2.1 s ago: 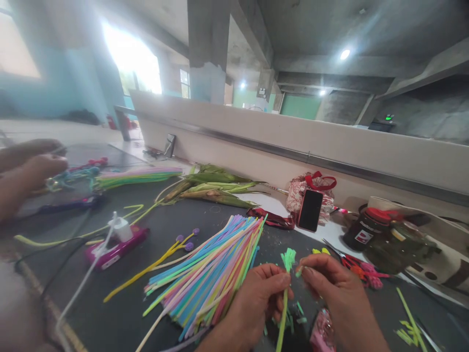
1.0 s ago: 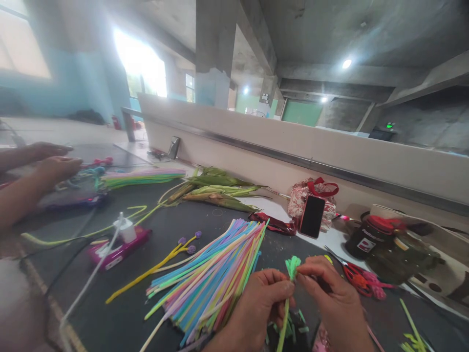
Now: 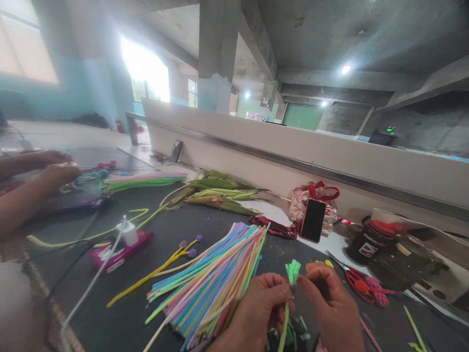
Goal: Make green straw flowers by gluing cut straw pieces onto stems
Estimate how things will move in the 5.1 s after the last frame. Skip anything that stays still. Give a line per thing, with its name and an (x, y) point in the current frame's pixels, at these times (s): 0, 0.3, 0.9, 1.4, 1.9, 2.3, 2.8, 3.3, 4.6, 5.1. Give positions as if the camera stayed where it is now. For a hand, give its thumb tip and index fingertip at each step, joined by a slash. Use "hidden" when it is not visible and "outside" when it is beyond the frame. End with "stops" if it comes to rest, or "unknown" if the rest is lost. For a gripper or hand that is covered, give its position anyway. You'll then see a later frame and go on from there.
green straw flower with stem: (289, 293) (286, 289) (290, 290) (293, 291) (285, 284) (291, 294) (295, 298) (294, 295) (288, 295) (286, 291)
left hand: (294, 289)/(287, 296) (288, 284)/(284, 292) (292, 287)/(286, 296) (298, 293)/(287, 301) (286, 279)/(283, 293) (290, 292)/(288, 312) (296, 298)/(292, 320) (295, 290)/(290, 310) (289, 285)/(288, 289) (289, 286)/(288, 293)
right hand: (303, 277)/(309, 284) (306, 277)/(305, 275) (296, 284)/(299, 295) (297, 285)/(299, 299) (307, 285)/(313, 299) (297, 293)/(287, 280) (299, 300)/(285, 292) (299, 293)/(290, 289) unknown

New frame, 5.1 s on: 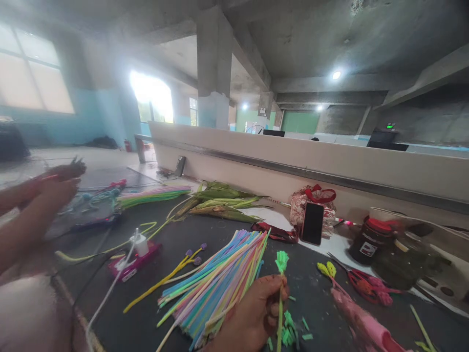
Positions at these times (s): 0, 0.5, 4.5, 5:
green straw flower with stem: (281, 288) (289, 296) (287, 303) (285, 313)
left hand: (284, 283)/(284, 290) (292, 285)/(289, 301) (295, 284)/(291, 294) (292, 283)/(290, 294)

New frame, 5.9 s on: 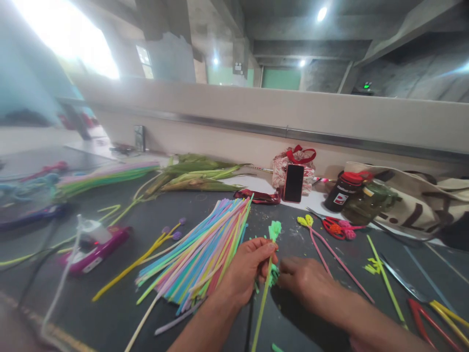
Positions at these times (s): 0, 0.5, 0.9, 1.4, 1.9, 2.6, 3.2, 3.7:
green straw flower with stem: (270, 266) (272, 258) (275, 258) (277, 259) stops
left hand: (276, 244)/(275, 258) (277, 247)/(276, 259) (281, 247)/(277, 262) (282, 251)/(279, 265) (284, 254)/(278, 265) (282, 256)/(278, 268) (282, 253)/(279, 270) (285, 253)/(280, 266)
right hand: (287, 281)/(282, 288) (290, 271)/(287, 276) (296, 250)/(295, 250) (293, 242)/(292, 246) (291, 244)/(287, 246) (289, 244)/(287, 243) (306, 242)/(304, 250) (279, 252)/(276, 250)

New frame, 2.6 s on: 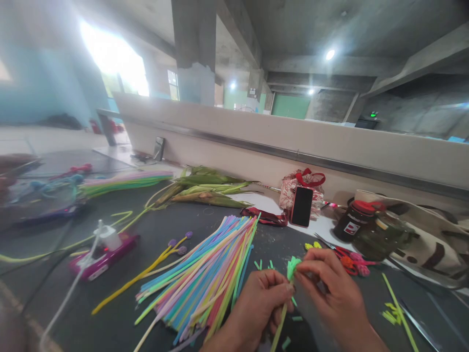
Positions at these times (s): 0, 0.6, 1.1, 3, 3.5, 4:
green straw flower with stem: (289, 291) (289, 290) (291, 290) (274, 286) (273, 286) (287, 287)
left hand: (293, 288)/(289, 302) (294, 285)/(290, 304) (297, 285)/(291, 299) (277, 272)/(276, 280) (274, 284)/(271, 297) (289, 280)/(289, 293)
right hand: (301, 275)/(298, 273) (319, 275)/(317, 285) (290, 283)/(286, 279) unknown

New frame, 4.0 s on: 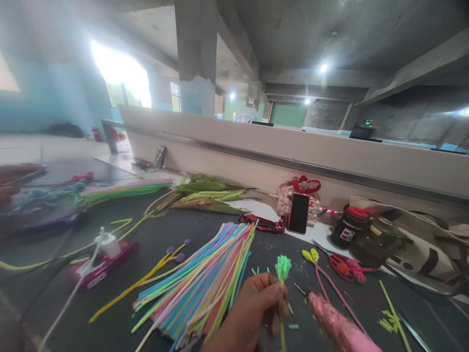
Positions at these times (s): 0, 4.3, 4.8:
green straw flower with stem: (281, 291) (276, 290) (273, 306)
pink hot glue gun: (343, 329) (336, 329) outside
left hand: (283, 285)/(283, 298) (278, 276)/(277, 291) (277, 275)/(276, 285)
right hand: (311, 300)/(299, 296) (318, 306)/(309, 299) unknown

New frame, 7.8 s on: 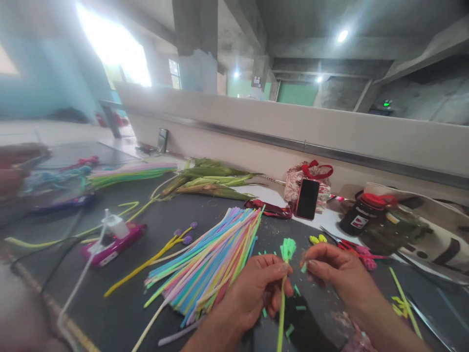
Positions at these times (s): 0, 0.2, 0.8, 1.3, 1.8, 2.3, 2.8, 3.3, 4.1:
green straw flower with stem: (284, 280) (284, 278) (286, 277) (286, 279) (287, 277) (286, 272) stops
short green straw piece: (304, 268) (298, 262) (294, 261) hidden hidden hidden hidden hidden hidden
left hand: (288, 267)/(289, 276) (288, 265)/(287, 281) (291, 268)/(289, 285) (293, 274)/(291, 289) (292, 271)/(291, 287) (293, 265)/(291, 282) (295, 266)/(288, 281) (287, 264)/(283, 272) (289, 267)/(286, 277)
right hand: (305, 263)/(306, 265) (301, 260)/(301, 259) (299, 260)/(299, 265) (296, 260)/(295, 262) (304, 264)/(302, 256) (289, 268)/(290, 268) (285, 261)/(289, 270) (285, 277)/(283, 260) (287, 282)/(284, 266)

